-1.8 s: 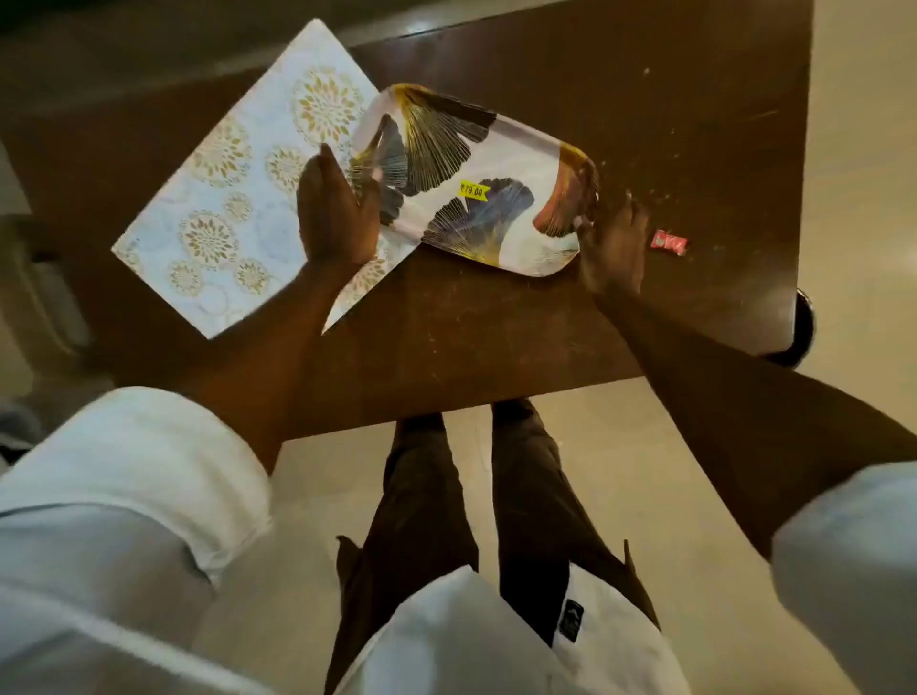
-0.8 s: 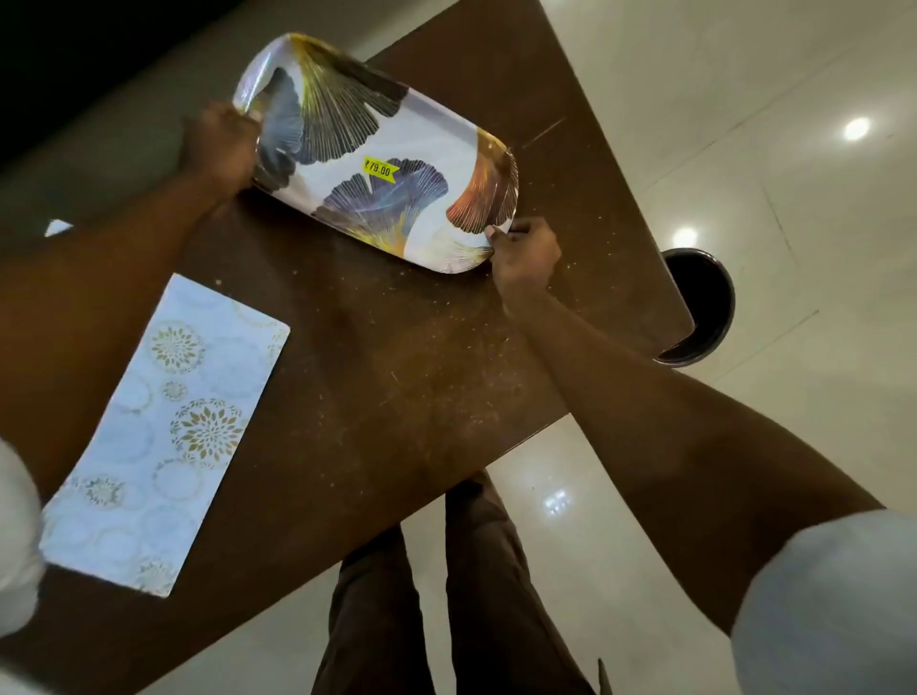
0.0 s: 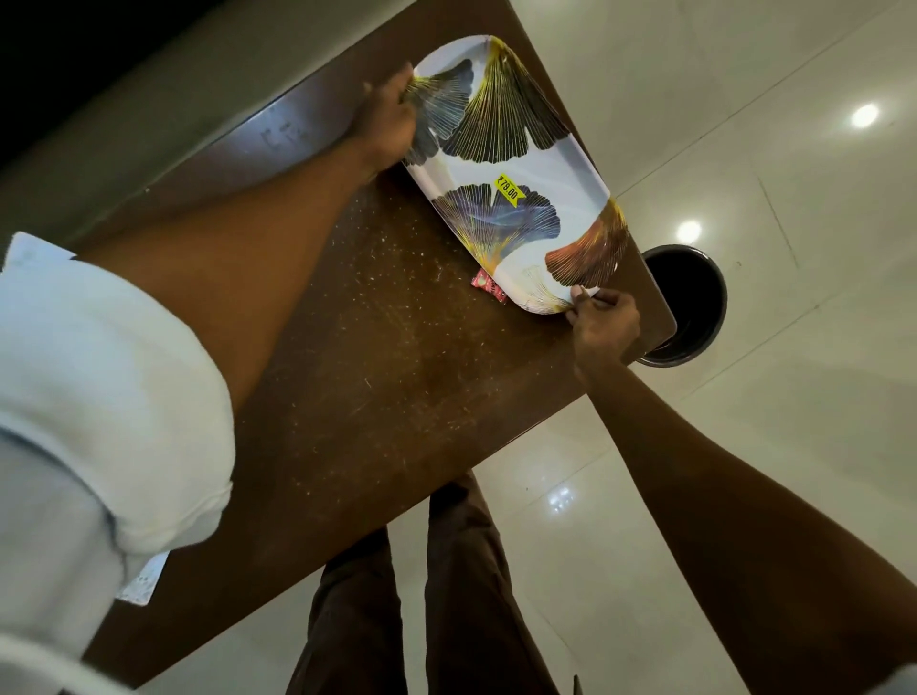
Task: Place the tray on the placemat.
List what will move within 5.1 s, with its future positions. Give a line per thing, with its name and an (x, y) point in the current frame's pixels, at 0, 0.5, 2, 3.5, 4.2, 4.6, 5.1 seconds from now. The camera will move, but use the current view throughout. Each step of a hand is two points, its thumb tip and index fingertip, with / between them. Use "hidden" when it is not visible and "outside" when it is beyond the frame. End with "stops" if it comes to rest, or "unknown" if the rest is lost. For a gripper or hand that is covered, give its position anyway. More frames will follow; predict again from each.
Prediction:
leaf-patterned tray: (513, 178) (529, 200) (506, 217) stops
white and gold placemat: (143, 579) hidden (17, 477) (188, 426) (195, 418) (201, 412) (207, 408)
left hand: (403, 105)/(404, 72) (429, 122)/(435, 81) (81, 505)/(14, 527) (186, 506)/(77, 473) stops
right hand: (576, 291)/(597, 293) (579, 314)/(598, 320) (166, 399)/(139, 326) (271, 438)/(268, 347) stops

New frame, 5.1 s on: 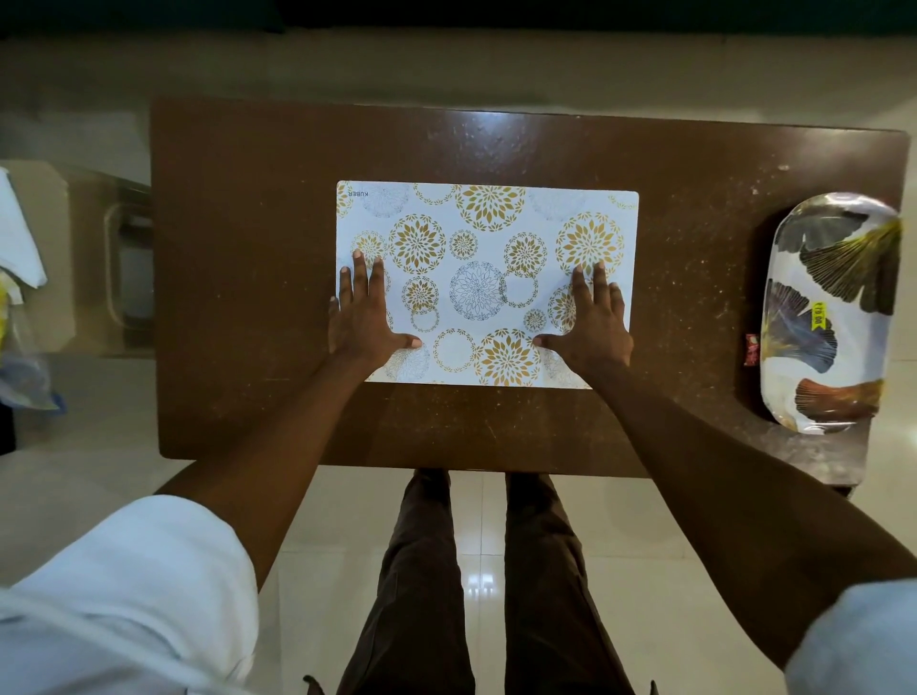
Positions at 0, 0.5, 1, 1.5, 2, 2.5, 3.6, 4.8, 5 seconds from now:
leaf-patterned tray: (830, 312) (830, 312) (830, 312) (849, 314) (825, 316) (830, 266) (481, 287) stops
left hand: (426, 343)/(375, 261) (429, 342)/(376, 260) (634, 187)/(602, 97) (867, 246)/(866, 208) (868, 224)/(847, 197) (795, 153)/(778, 146) (367, 282)/(355, 281) (376, 287)/(358, 280) (376, 288)/(358, 281)
right hand: (531, 338)/(581, 270) (533, 334)/(582, 269) (711, 281)/(767, 266) (846, 433)/(857, 462) (815, 426)/(814, 438) (882, 385)/(882, 392) (594, 303)/(603, 290) (599, 294)/(609, 279) (598, 294)/(608, 279)

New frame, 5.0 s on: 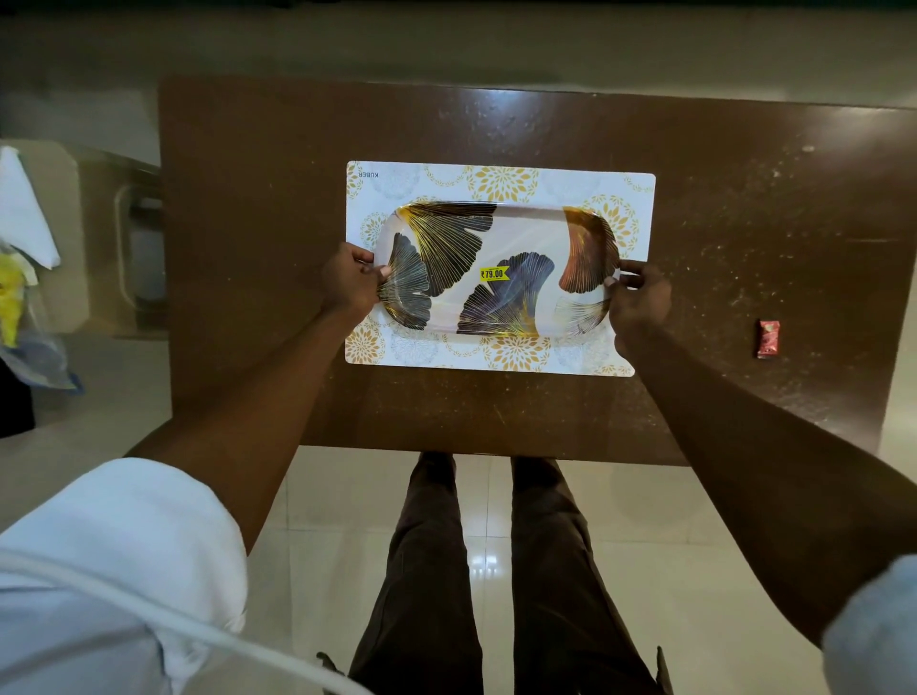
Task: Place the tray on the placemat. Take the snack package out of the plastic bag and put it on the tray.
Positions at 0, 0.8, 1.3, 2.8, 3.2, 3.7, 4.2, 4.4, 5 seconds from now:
leaf-patterned tray: (497, 271) (504, 272) (469, 333) stops
clear zip bag with blue seal: (29, 322) (29, 322) (29, 322) (29, 322) (29, 322) (0, 305) outside outside hidden
left hand: (386, 272)/(368, 265) (385, 268)/(366, 263) (389, 297)/(383, 310) outside outside outside/(44, 367) outside outside unknown
right hand: (610, 280)/(622, 265) (613, 278)/(624, 265) (638, 297)/(636, 307) unknown

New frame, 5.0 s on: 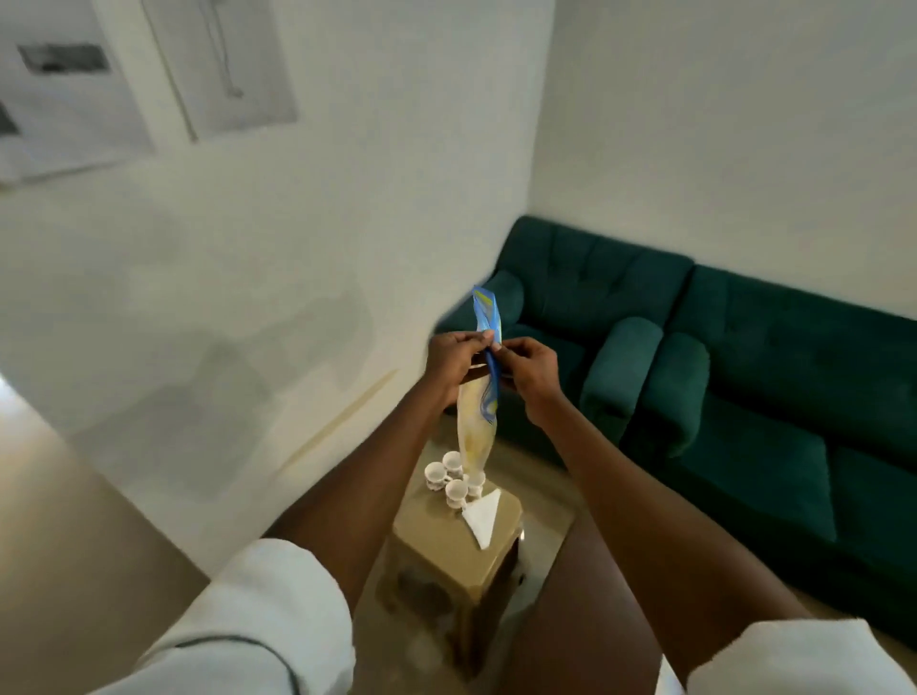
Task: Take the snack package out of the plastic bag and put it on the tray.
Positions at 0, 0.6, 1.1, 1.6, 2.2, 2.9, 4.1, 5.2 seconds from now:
clear zip bag with blue seal: (480, 390) (878, 461) outside outside outside (898, 625) (640, 652) (637, 658)
yellow soya chunks packet: hidden hidden hidden hidden outside (916, 623) (709, 626) (649, 679)
yellow soya chunks packet: hidden hidden hidden hidden outside (877, 554) (687, 580) (609, 653)
left hand: (501, 338)/(502, 343) outside outside outside outside (876, 579)/(849, 572) outside (604, 630)/(591, 635)
right hand: (503, 348)/(504, 354) outside outside outside outside outside (710, 592)/(706, 588) (638, 653)/(650, 657)

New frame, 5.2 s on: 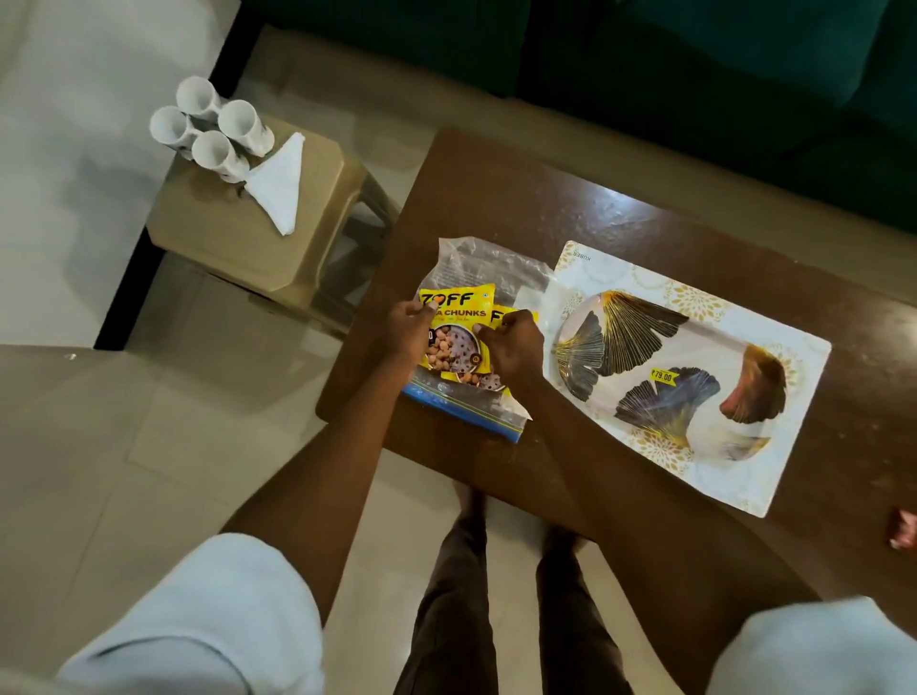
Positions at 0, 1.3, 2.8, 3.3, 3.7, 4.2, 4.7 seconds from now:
yellow soya chunks packet: (497, 348) (633, 378) (638, 320) stops
yellow soya chunks packet: (454, 330) (496, 345) (496, 345) (500, 346) (493, 352) (531, 386) (620, 390)
left hand: (434, 310)/(424, 318) (621, 370)/(607, 363) (601, 325)/(590, 295) (475, 322)/(474, 299) (498, 320)/(499, 307) (517, 371)/(506, 362) (595, 380)/(574, 361)
right hand: (479, 326)/(500, 325) (627, 386)/(624, 378) (655, 342)/(670, 340) (535, 367)/(539, 386) (494, 380)/(493, 388) (553, 378)/(560, 384) (625, 395)/(642, 395)

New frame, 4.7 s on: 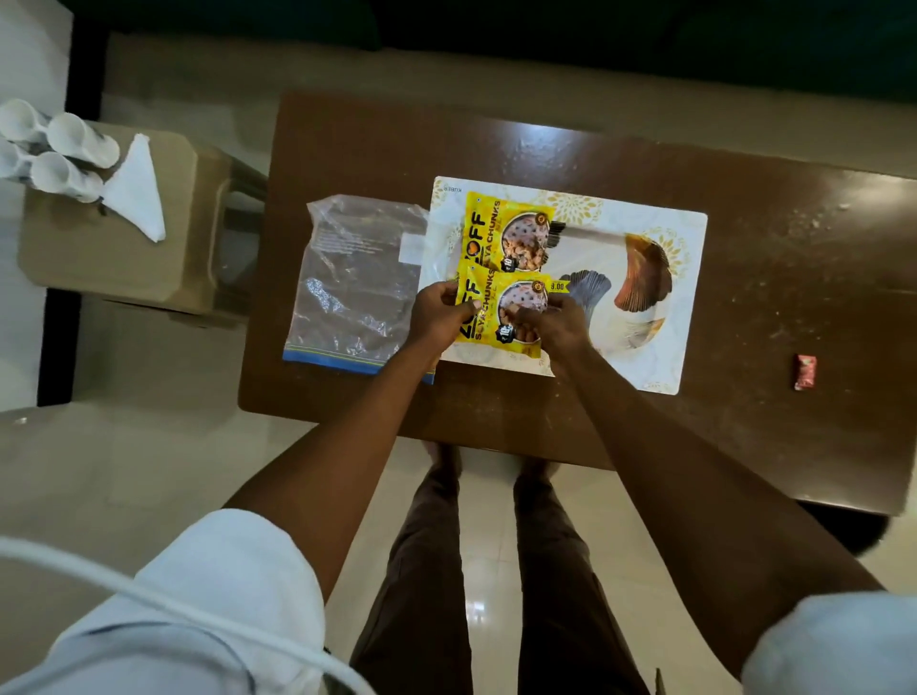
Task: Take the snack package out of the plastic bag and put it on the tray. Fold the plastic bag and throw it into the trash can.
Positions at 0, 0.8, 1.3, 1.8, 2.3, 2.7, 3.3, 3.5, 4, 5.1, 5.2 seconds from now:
clear zip bag with blue seal: (361, 287) (361, 287) (361, 287) (361, 287) (363, 274) (355, 300) (325, 346) (343, 282) hidden hidden hidden
left hand: (478, 305)/(461, 293) (473, 299)/(455, 287) (482, 280)/(482, 270) (418, 280)/(418, 267) (322, 288)/(284, 265) (299, 292)/(291, 299) (241, 309)/(231, 314) (213, 234)/(195, 218) unknown
right hand: (510, 312)/(527, 307) (518, 296)/(540, 295) (519, 289)/(517, 281) (462, 312)/(463, 321) (390, 328)/(409, 312) (400, 299)/(434, 290) (390, 315)/(407, 306) (440, 205)/(475, 171) unknown

